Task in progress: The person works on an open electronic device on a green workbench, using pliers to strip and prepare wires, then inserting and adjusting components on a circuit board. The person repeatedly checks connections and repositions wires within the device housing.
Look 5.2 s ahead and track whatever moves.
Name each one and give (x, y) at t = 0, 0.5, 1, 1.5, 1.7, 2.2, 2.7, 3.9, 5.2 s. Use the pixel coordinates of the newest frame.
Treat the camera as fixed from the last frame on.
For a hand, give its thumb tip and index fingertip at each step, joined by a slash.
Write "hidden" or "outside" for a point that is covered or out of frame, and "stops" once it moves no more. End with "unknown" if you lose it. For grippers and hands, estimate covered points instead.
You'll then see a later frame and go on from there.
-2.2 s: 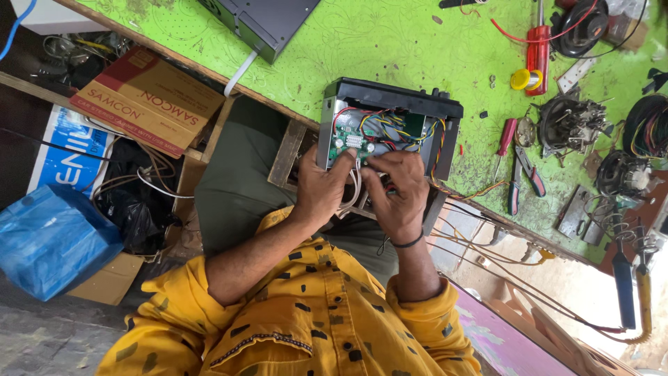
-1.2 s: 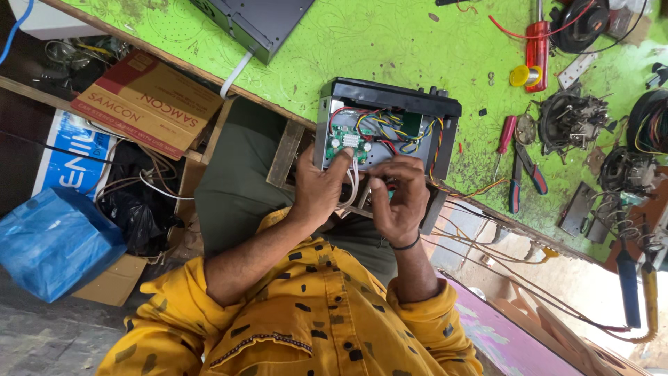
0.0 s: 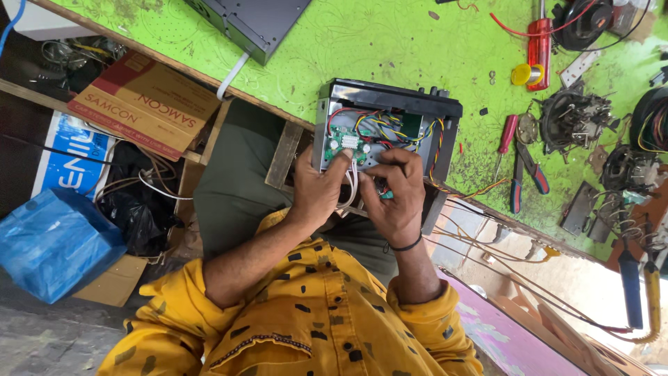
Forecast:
left hand: (348, 151)/(351, 151) (348, 151)/(352, 150) (347, 152)/(351, 151) (347, 152)/(351, 151) (347, 152)/(351, 151) (347, 152)/(350, 152) (347, 151)/(350, 151) (352, 158)/(350, 154) (318, 164)/(300, 139)
right hand: (364, 176)/(371, 164) (364, 176)/(372, 161) (362, 177)/(370, 167) (360, 177)/(369, 164) (360, 177)/(368, 163) (362, 175)/(373, 162) (361, 175)/(371, 159) (366, 165)/(364, 138) (349, 161)/(354, 131)

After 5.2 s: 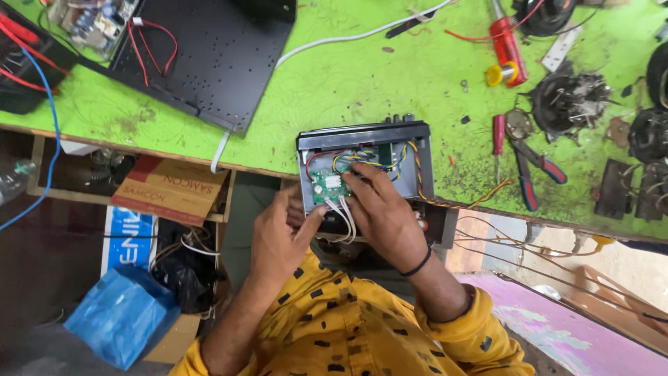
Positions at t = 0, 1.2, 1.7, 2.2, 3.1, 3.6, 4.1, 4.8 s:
small green circuit board with white wires: (330, 187) (344, 181) stops
left hand: (323, 208)/(303, 187) (292, 216)/(277, 190) (293, 216)/(278, 189) (291, 216)/(277, 192) (280, 233)/(274, 210) (380, 269)/(372, 271) (380, 270)/(362, 272) (375, 272)/(360, 276)

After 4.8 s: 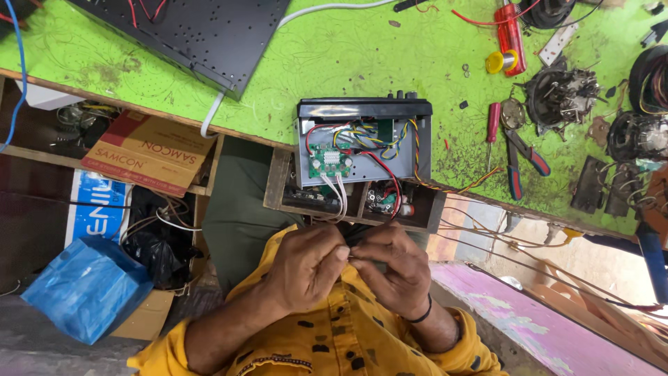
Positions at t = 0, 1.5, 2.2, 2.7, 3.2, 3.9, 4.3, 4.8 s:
small metal screw: (350, 254) (355, 254) (351, 252) (349, 252) (252, 165) (281, 156) (275, 157) hidden
left hand: (352, 252)/(337, 256) (359, 250)/(343, 248) (351, 245)/(342, 247) (346, 246)/(336, 252) (245, 165)/(252, 164) (269, 153)/(278, 157) (263, 154)/(274, 156) (290, 147)/(299, 152)
right hand: (354, 259)/(360, 248) (361, 254)/(364, 244) (359, 254)/(364, 242) (358, 258)/(362, 248) (527, 90)/(516, 107) (465, 61)/(473, 61) (466, 56)/(476, 52) (408, 150)/(412, 146)

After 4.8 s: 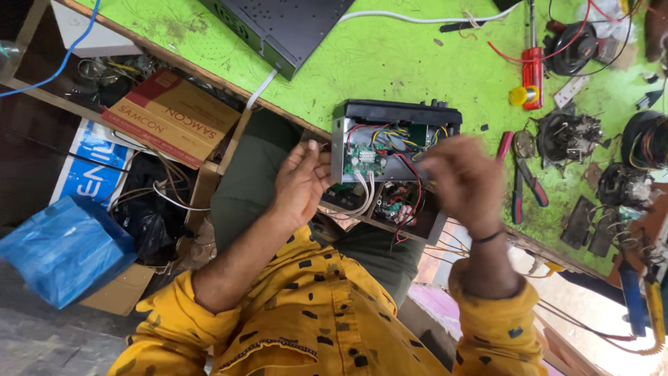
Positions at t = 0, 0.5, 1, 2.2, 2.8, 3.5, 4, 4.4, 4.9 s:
open metal amplifier housing with black front panel: (397, 142) (394, 153) (401, 153) (400, 153) (399, 160) (402, 161) stops
small green circuit board with white wires: (364, 161) (366, 175) (372, 173) (362, 172) (367, 183) (366, 185) (367, 184) (367, 184) (374, 182)
left hand: (314, 140)/(321, 146) (335, 156)/(344, 150) (329, 165)/(349, 162) (362, 192)/(359, 164) (368, 193)/(364, 167) stops
right hand: (427, 160)/(432, 158) (378, 179)/(377, 175) (387, 180)/(381, 174) (361, 178)/(373, 170) (366, 169)/(368, 161) (367, 171)/(368, 167) (371, 171)/(367, 164) (371, 170)/(367, 165) (374, 175)/(366, 170)

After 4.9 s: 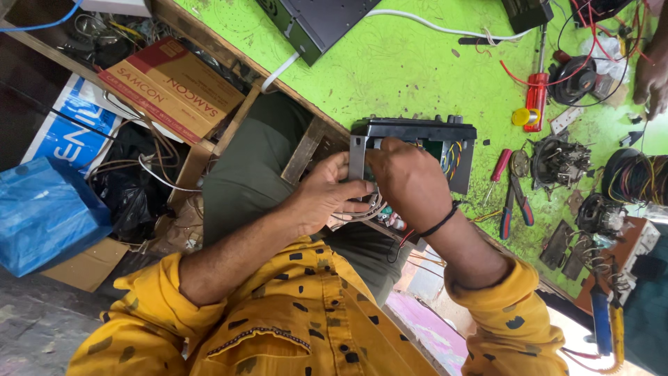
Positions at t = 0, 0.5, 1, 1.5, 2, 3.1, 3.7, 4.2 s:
open metal amplifier housing with black front panel: (411, 161) (410, 158) (411, 155) (415, 155) (417, 156) (418, 153) stops
right hand: (379, 169)/(372, 163) (493, 131)/(490, 124) (488, 145)/(492, 142) (415, 168)/(418, 159) (379, 154)/(382, 150) (379, 171)/(392, 161) (391, 159)/(389, 161) (379, 157)/(383, 153)

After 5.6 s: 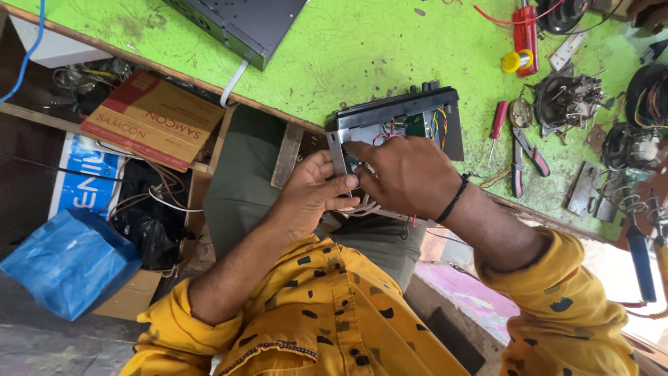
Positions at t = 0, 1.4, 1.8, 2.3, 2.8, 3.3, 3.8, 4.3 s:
open metal amplifier housing with black front panel: (394, 136) (395, 136) (386, 141) (382, 141) stops
small green circuit board with white wires: (354, 168) (366, 163) (355, 170) (346, 169) (340, 169) (333, 167) stops
left hand: (351, 179)/(350, 159) (322, 145)/(338, 147) (328, 156)/(334, 148) (325, 146)/(334, 140) (322, 148)/(325, 144) (323, 152)/(323, 144) (314, 151)/(327, 147) (327, 185)/(328, 154)
right hand: (362, 176)/(350, 145) (368, 176)/(374, 150) (358, 185)/(363, 160) (350, 182)/(355, 157) (345, 184)/(350, 159) (339, 183)/(343, 157) (338, 179)/(342, 154) (336, 176)/(336, 149)

